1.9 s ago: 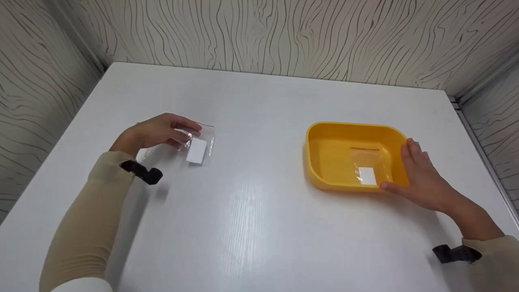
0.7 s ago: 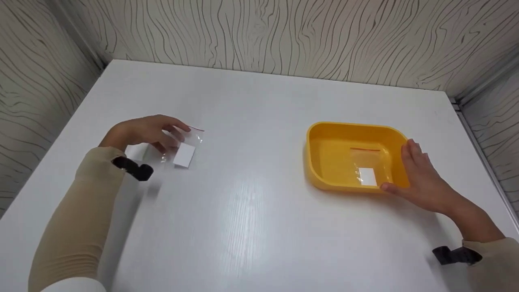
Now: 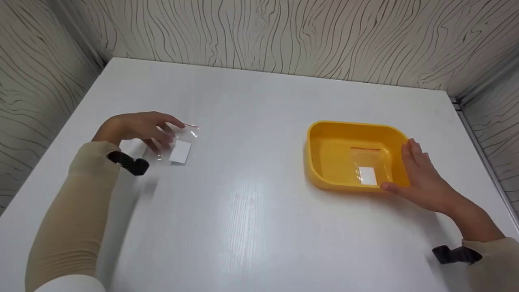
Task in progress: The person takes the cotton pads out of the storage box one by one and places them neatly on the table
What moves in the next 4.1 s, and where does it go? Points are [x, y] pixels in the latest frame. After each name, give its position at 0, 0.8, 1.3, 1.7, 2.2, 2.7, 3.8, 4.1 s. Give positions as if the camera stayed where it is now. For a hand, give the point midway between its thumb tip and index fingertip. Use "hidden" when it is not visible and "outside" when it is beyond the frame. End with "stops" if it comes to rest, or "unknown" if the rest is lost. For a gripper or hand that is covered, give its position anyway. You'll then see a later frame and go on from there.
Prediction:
left hand: [184, 142] [181, 139] [178, 133] [179, 128] [184, 117] [190, 113] [196, 111] [198, 109]

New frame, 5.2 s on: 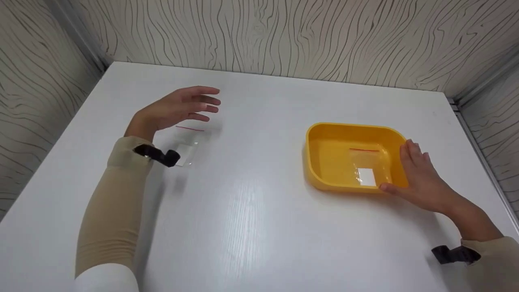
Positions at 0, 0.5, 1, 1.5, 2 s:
left hand: [220, 108] [228, 107] [239, 105] [252, 105] unknown

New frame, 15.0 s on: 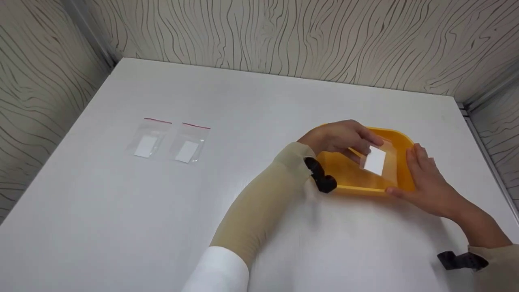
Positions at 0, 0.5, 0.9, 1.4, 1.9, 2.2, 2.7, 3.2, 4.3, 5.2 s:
cotton pad in clear zip bag: [378, 159] [364, 153] [351, 148] [336, 143] [321, 141] [307, 140] [283, 137] [266, 138] [237, 149] [231, 152]
left hand: [381, 158] [367, 153] [354, 148] [339, 144] [324, 141] [312, 141] [288, 138] [270, 139] [242, 150] [238, 151]

